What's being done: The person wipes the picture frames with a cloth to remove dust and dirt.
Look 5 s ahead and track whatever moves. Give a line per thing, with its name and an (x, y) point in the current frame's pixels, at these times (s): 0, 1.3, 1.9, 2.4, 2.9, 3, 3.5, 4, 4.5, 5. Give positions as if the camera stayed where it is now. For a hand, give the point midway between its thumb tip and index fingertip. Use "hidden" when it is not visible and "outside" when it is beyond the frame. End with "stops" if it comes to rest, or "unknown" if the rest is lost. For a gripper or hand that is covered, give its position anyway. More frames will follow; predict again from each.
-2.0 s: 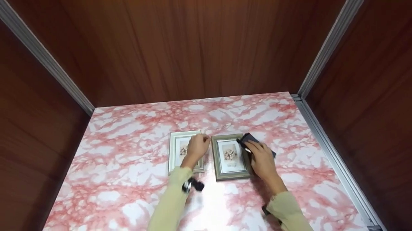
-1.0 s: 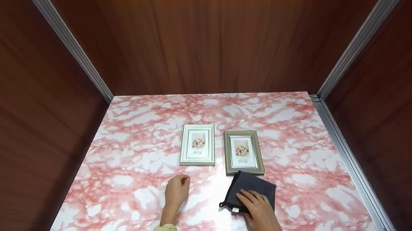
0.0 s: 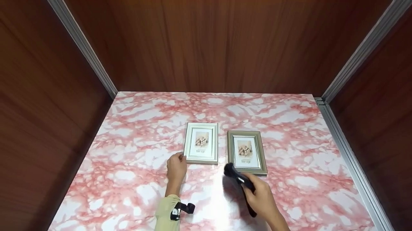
dark grey folded cloth: (241, 182) (201, 141) (203, 135) (203, 128) (221, 130) (224, 132) (224, 146) (213, 152) (211, 153) (225, 153)
right hand: (245, 177) (196, 151) (195, 142) (196, 131) (208, 129) (209, 130) (210, 148) (203, 158) (199, 158) (212, 154)

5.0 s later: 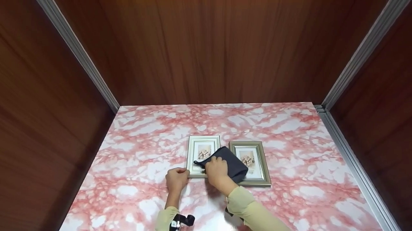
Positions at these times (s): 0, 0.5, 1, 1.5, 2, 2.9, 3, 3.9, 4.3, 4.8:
dark grey folded cloth: (227, 164) (225, 144) (220, 141) (211, 143) (212, 162) (221, 155) (216, 161) (216, 158) (216, 149) (227, 151)
right hand: (214, 166) (214, 146) (208, 143) (200, 151) (199, 170) (207, 162) (204, 167) (202, 162) (202, 149) (210, 149)

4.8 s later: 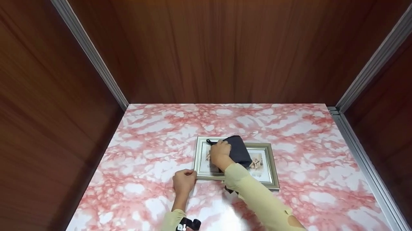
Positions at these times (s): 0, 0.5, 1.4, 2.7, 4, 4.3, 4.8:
dark grey folded cloth: (234, 152) (234, 168) (226, 146) (231, 170) (218, 170) (217, 165) (217, 156)
left hand: (198, 168) (198, 169) (199, 168) (199, 169) (205, 137) stops
right hand: (218, 149) (214, 166) (211, 147) (217, 173) (202, 176) (201, 171) (203, 161)

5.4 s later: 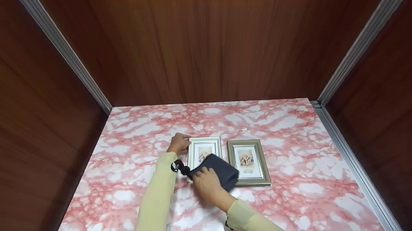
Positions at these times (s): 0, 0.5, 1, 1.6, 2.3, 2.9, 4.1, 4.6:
dark grey folded cloth: (217, 172) (225, 172) (217, 175) (215, 176) (235, 184) (234, 158) (237, 181) (232, 159)
right hand: (202, 178) (207, 178) (198, 176) (196, 177) (218, 176) (216, 154) (217, 177) (216, 151)

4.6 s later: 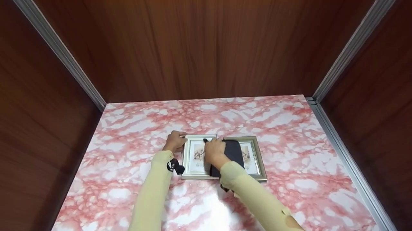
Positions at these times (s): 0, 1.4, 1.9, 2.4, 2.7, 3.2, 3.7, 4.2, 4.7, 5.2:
dark grey folded cloth: (229, 155) (226, 150) (229, 179) (213, 174) (210, 169) (211, 152) (221, 171) (233, 179) (230, 155) (232, 160)
right hand: (212, 147) (211, 146) (212, 171) (196, 175) (193, 167) (194, 153) (202, 173) (216, 174) (214, 149) (215, 155)

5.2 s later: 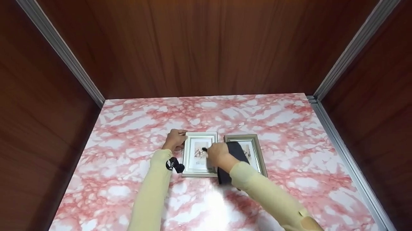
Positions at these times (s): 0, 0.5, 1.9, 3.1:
dark grey folded cloth: (233, 158) (234, 173) (213, 140) (226, 179)
right hand: (215, 153) (215, 174) (197, 147) (213, 190)

